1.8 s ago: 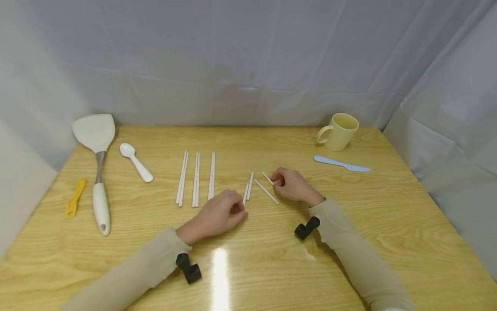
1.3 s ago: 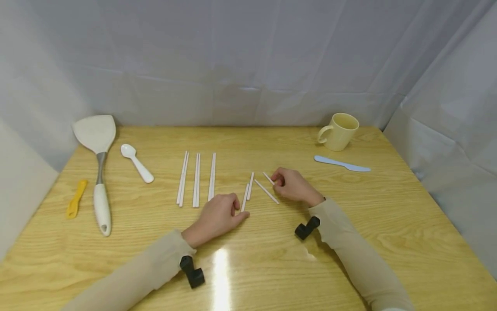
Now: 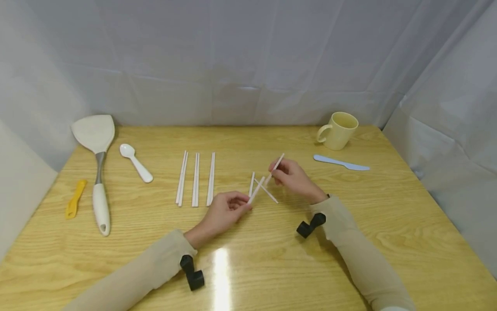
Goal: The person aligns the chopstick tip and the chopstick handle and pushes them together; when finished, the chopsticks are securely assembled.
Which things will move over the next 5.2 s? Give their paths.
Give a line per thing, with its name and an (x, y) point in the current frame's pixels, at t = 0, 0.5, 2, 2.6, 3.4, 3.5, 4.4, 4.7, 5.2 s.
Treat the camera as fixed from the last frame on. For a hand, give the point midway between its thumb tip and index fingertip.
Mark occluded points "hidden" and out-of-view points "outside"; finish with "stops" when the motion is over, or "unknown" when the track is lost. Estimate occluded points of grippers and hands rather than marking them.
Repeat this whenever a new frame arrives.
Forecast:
white chopstick handle: (256, 191) (256, 200) (258, 201) (259, 205) (257, 213) (255, 212) (233, 190) stops
white chopstick tip: (275, 168) (269, 163) (267, 166) (262, 170) (257, 175) (257, 174) (230, 156) (230, 165) (227, 165)
left hand: (245, 204) (250, 215) (251, 217) (253, 219) (251, 206) (250, 204) (230, 185) (227, 186) (233, 193)
right hand: (264, 171) (259, 161) (257, 169) (252, 175) (248, 176) (250, 174) (254, 181) (256, 180) (258, 181)

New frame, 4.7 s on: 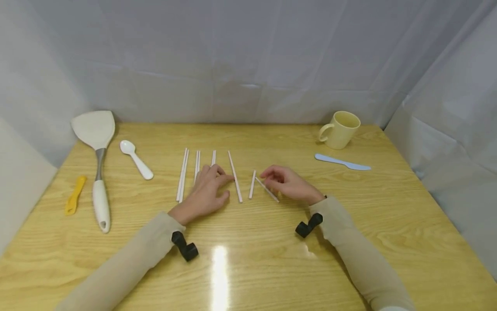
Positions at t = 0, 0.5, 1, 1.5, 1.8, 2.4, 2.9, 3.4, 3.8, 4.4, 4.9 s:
white chopstick handle: (252, 185) (252, 185) (252, 185) (252, 185) (252, 185) (253, 182) (253, 190) (256, 191) (258, 181) (256, 180) (262, 192)
white chopstick tip: (267, 190) (267, 190) (267, 189) (270, 182) (272, 172) (275, 170) (276, 170) (277, 171) (280, 162) (286, 154) (280, 157)
left hand: (227, 184) (234, 191) (232, 194) (228, 194) (236, 184) (249, 196) (245, 199) (241, 195) (243, 191) (247, 189) (253, 203)
right hand: (256, 179) (259, 179) (259, 189) (264, 183) (267, 176) (268, 175) (269, 175) (269, 170) (269, 159) (273, 156) (267, 157)

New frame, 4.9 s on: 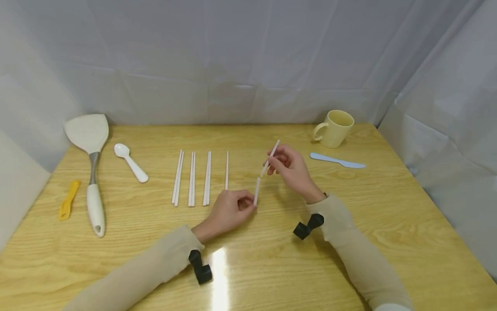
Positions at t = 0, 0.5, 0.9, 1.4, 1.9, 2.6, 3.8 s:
white chopstick handle: (257, 192) (260, 195) (261, 193) (258, 194) (260, 195) (258, 208) (234, 192)
white chopstick tip: (271, 156) (267, 161) (268, 160) (265, 162) (266, 161) (257, 170) (231, 166)
left hand: (249, 203) (250, 206) (252, 207) (250, 208) (252, 207) (256, 202) (233, 191)
right hand: (262, 157) (258, 161) (259, 162) (257, 166) (256, 166) (249, 169) (258, 162)

